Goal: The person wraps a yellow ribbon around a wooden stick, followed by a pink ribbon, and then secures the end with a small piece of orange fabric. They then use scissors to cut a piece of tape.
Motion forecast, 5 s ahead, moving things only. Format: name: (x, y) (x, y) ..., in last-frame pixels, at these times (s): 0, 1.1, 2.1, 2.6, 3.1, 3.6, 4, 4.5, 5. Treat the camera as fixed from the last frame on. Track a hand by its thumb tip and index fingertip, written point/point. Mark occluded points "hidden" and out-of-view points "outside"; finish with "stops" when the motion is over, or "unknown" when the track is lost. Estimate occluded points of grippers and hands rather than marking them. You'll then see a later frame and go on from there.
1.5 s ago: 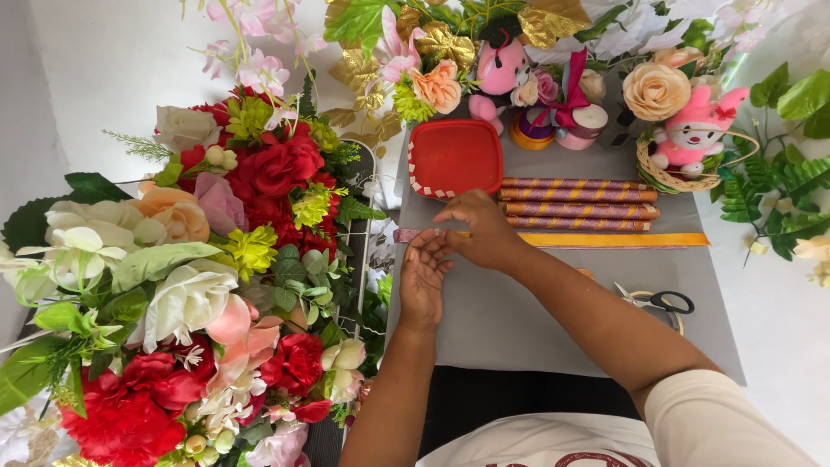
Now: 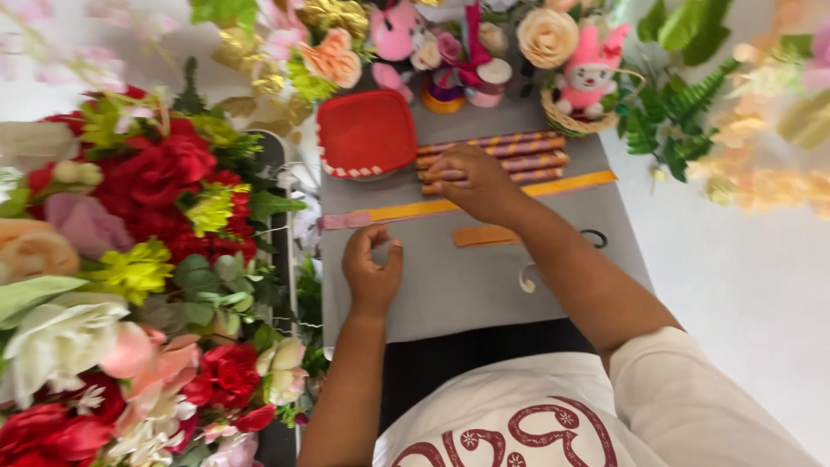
black-handled scissors: (590, 239) (569, 256) (592, 243) (577, 232) (613, 230) (604, 241) (589, 244) (586, 246) (542, 255)
roll of cream tape: (547, 266) (547, 266) (547, 266) (574, 266) (591, 262) (584, 270) (571, 270) (570, 271) (569, 279)
left hand: (396, 241)/(385, 229) (537, 296)/(515, 290) (534, 298)/(520, 294) (533, 295)/(524, 293) (524, 294)/(526, 297) (497, 280)/(502, 276) (484, 270)/(489, 264) (477, 273)/(484, 270) (468, 272)/(478, 268)
right hand: (437, 184)/(432, 172) (581, 279)/(584, 244) (601, 263)/(601, 238) (587, 249)/(586, 226) (616, 248)/(621, 223) (606, 259)/(613, 236) (590, 262)/(598, 243) (590, 264)/(597, 247) (563, 278)/(550, 251)

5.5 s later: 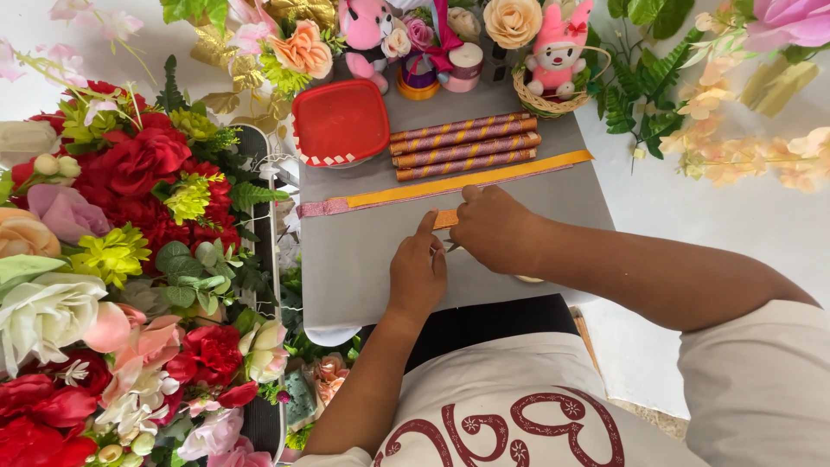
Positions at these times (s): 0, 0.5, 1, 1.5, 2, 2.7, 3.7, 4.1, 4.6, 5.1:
black-handled scissors: (454, 245) (452, 250) (458, 245) (486, 240) (471, 246) (472, 244) (479, 242) (469, 244) (487, 241) (490, 248)
left hand: (438, 253)/(434, 216) (440, 254)/(430, 210) (455, 256)/(439, 204) (451, 254)/(423, 203) (449, 252)/(415, 205) (443, 251)/(395, 204) (450, 250)/(421, 205) (451, 248)/(422, 204) (453, 253)/(429, 202) (477, 253)/(465, 213)
right hand: (487, 241)/(482, 240) (485, 242)/(484, 244) (497, 243)/(493, 241) (505, 242)/(487, 229) (495, 238)/(485, 235) (495, 239)/(494, 236) (504, 235)/(489, 230) (493, 237)/(482, 234) (504, 239)/(503, 234) (510, 249)/(498, 237)

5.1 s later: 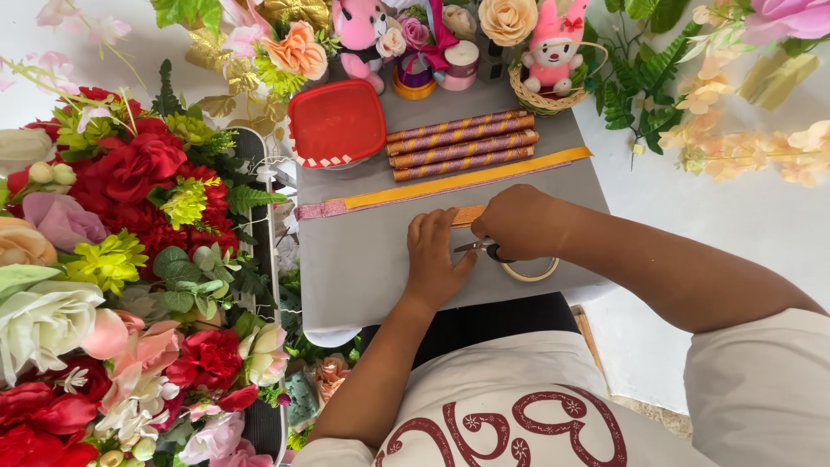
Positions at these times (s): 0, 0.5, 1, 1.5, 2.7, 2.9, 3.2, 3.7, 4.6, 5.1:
black-handled scissors: (485, 246) (490, 245) (488, 248) (489, 244) (486, 241) (499, 243) (508, 246) (493, 249) (474, 258) (474, 258)
small piece of tape: hidden hidden hidden hidden hidden (412, 205) (369, 177) (360, 185) (364, 186) (358, 153)
small piece of tape: hidden hidden hidden hidden hidden (417, 212) (389, 192) (375, 197) (372, 195) (364, 194)
small piece of tape: hidden hidden hidden hidden hidden (419, 227) (395, 211) (382, 213) (378, 210) (373, 208)
small piece of tape: hidden hidden hidden hidden hidden hidden (392, 225) (381, 224) (376, 221) (372, 219)
left hand: (473, 252)/(459, 212) (466, 251)/(462, 247) (465, 257)/(463, 245) (460, 250)/(460, 247) (452, 237)/(454, 240) (407, 222)/(415, 207) (323, 198)/(371, 179) (317, 207)/(362, 186) (337, 202)/(365, 184) (319, 202)/(350, 180)
right hand: (505, 248)/(492, 236) (509, 248)/(495, 232) (507, 253)/(492, 235) (501, 256)/(488, 235) (505, 243)/(503, 234) (516, 254)/(500, 223) (524, 256)/(513, 232) (528, 231)/(513, 233) (370, 182)/(364, 181) (366, 157)/(364, 154)

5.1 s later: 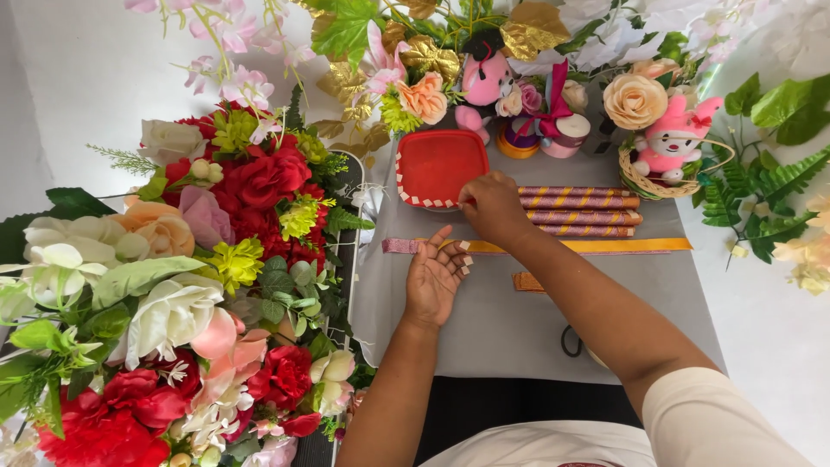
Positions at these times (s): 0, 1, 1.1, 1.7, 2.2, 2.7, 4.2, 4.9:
small piece of tape: (464, 245) (468, 237) (472, 212) (470, 201) stops
small piece of tape: (467, 259) (466, 257) (465, 256) (467, 257) (469, 256) (468, 253) (480, 196) (480, 196)
small piece of tape: (464, 270) (461, 268) (461, 268) (464, 269) (463, 269) (464, 268) (464, 256) (491, 191)
left hand: (418, 244)/(448, 227) (418, 243)/(445, 226) (415, 243)/(442, 226) (414, 244)/(445, 227) (414, 244)/(445, 227) (412, 246)/(441, 227) (418, 247)/(431, 224) (417, 247)/(434, 227)
right hand: (463, 207)/(463, 204) (473, 232)/(471, 233) (475, 217)/(472, 217) (471, 201)/(470, 199) (473, 229)/(466, 224) (474, 250)/(469, 249) (469, 263)/(465, 257) (497, 191)/(494, 189)

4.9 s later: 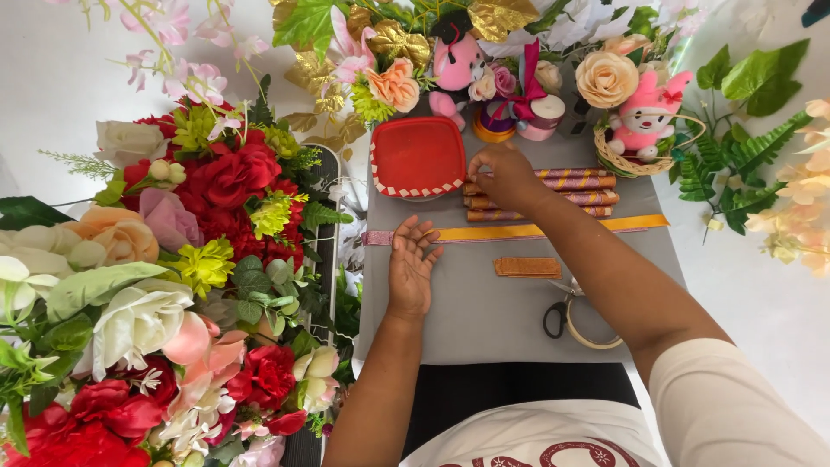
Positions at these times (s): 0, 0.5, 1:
left hand: (395, 239)/(413, 218) (393, 242)/(419, 222) (338, 178)/(358, 171)

